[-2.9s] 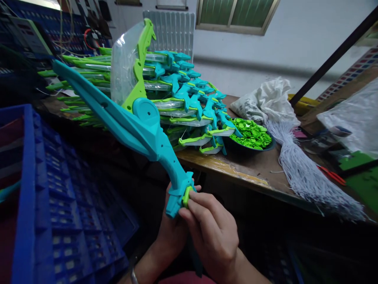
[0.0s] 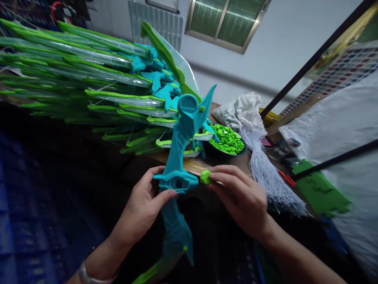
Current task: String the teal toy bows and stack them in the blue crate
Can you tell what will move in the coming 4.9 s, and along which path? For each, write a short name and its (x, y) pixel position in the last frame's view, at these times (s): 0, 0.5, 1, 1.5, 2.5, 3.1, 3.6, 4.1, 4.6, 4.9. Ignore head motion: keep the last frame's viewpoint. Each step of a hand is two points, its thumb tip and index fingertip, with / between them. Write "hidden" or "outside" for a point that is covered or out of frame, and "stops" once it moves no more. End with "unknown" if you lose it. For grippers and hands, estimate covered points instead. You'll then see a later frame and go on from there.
teal and green toy bow: (175, 181) (185, 191) (182, 195) (182, 202) (195, 194) (197, 202) (215, 205) (222, 202) (193, 171) (174, 213)
green plastic cap: (206, 177) (191, 195) (187, 197) (187, 205) (197, 196) (204, 205) (218, 209) (224, 204) (197, 164) (177, 211)
left hand: (180, 186)/(168, 169) (189, 197)/(184, 176) (188, 197)/(179, 182) (183, 205)/(180, 191) (197, 195)/(191, 185) (199, 201)/(193, 195) (216, 211)/(211, 192) (223, 205)/(217, 190) (217, 186)/(197, 140) (203, 206)/(191, 184)
right hand: (211, 183)/(207, 180) (202, 208)/(188, 200) (198, 212)/(187, 204) (185, 212)/(189, 195) (195, 202)/(200, 190) (197, 207)/(202, 206) (227, 205)/(219, 205) (264, 185)/(266, 184) (266, 191)/(262, 187) (268, 187)/(263, 188)

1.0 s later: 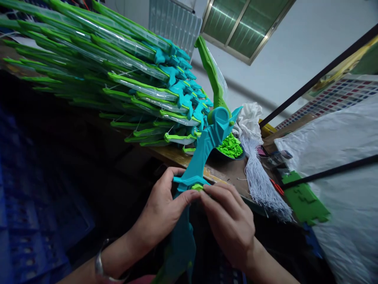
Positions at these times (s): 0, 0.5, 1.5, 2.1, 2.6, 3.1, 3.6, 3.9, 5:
teal and green toy bow: (192, 185) (189, 192) (199, 187) (200, 195) (216, 200) (222, 199) (206, 163) (179, 203) (158, 245)
green plastic cap: (197, 187) (194, 195) (201, 189) (205, 199) (218, 204) (223, 201) (210, 157) (182, 201) (158, 252)
left hand: (199, 187)/(188, 174) (191, 195)/(187, 182) (201, 188)/(195, 180) (202, 195)/(195, 189) (216, 205)/(211, 189) (223, 201)/(217, 188) (226, 180)/(210, 137) (205, 200)/(195, 178) (185, 246)/(183, 248)
right hand: (207, 201)/(199, 192) (193, 201)/(196, 186) (201, 194)/(204, 185) (200, 200)/(204, 199) (228, 201)/(219, 201) (257, 189)/(258, 188) (258, 195)/(254, 191) (260, 191)/(256, 192) (214, 195)/(208, 195)

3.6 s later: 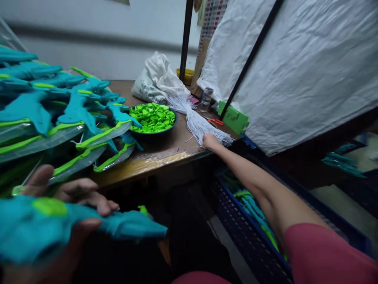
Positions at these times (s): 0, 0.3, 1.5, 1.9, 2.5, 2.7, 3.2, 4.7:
teal and green toy bow: (44, 225) (99, 264) outside (160, 266) outside outside outside outside
green plastic cap: (50, 207) (104, 256) outside outside outside outside outside outside
white bowstring: hidden hidden (156, 225) (185, 201) (234, 192) (209, 188) (185, 203) (186, 200)
left hand: (111, 206)/(47, 162) (141, 216)/(117, 203) (162, 259)/(162, 261) (147, 261)/(153, 262) (139, 261)/(139, 257) (137, 253)/(137, 253) (138, 248)/(138, 248) (139, 247)/(140, 247)
right hand: (206, 143)/(203, 141) (204, 140)/(203, 141) (153, 195)/(153, 196) (198, 159)/(200, 158) (239, 161)/(238, 158) (214, 188)/(212, 190) (189, 202)/(188, 204) (185, 201)/(186, 200)

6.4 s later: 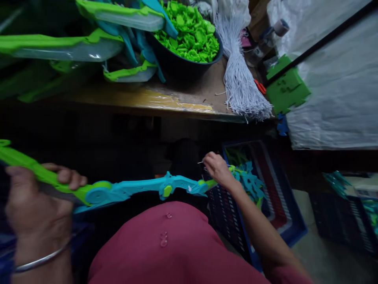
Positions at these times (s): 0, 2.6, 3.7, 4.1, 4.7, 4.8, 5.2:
teal and green toy bow: hidden hidden (169, 200) (171, 200) (173, 207) (174, 205) (172, 202)
white bowstring: (201, 163) (140, 180) (176, 184) (174, 185) stops
right hand: (204, 162)/(201, 165) (51, 171)/(36, 186) (74, 188)/(100, 187) (91, 188)/(89, 198) (94, 187)/(89, 200) (97, 184)/(94, 197) (90, 186)/(91, 195)

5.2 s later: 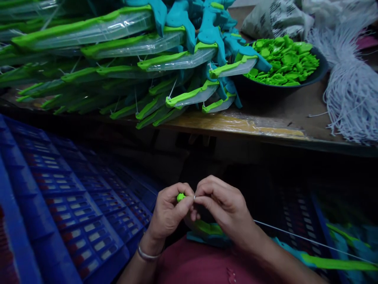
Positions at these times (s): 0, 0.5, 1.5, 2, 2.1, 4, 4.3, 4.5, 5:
teal and green toy bow: (275, 247) (272, 246) outside hidden hidden hidden hidden hidden hidden
white bowstring: (283, 231) (284, 230) (377, 278) hidden hidden hidden hidden hidden hidden
left hand: (193, 196)/(193, 203) (191, 193)/(193, 199) (218, 191)/(216, 202) unknown
right hand: (197, 195)/(197, 203) (207, 194)/(203, 203) (241, 213)/(236, 225) (228, 199)/(213, 156) unknown

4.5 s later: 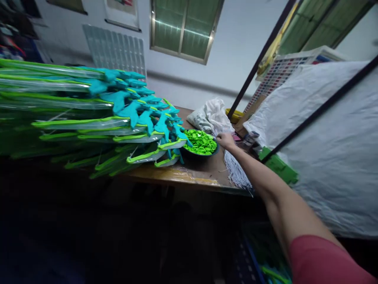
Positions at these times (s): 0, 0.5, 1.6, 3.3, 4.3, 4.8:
teal and green toy bow: hidden (83, 217) (124, 258) hidden (134, 253) (134, 253)
white bowstring: hidden hidden (177, 237) (209, 227) (200, 226) (199, 227)
right hand: (219, 138)/(217, 139) (235, 173)/(235, 172) (163, 278)/outside (235, 188)/(234, 186) (202, 227)/(199, 229) (202, 228)/(200, 229)

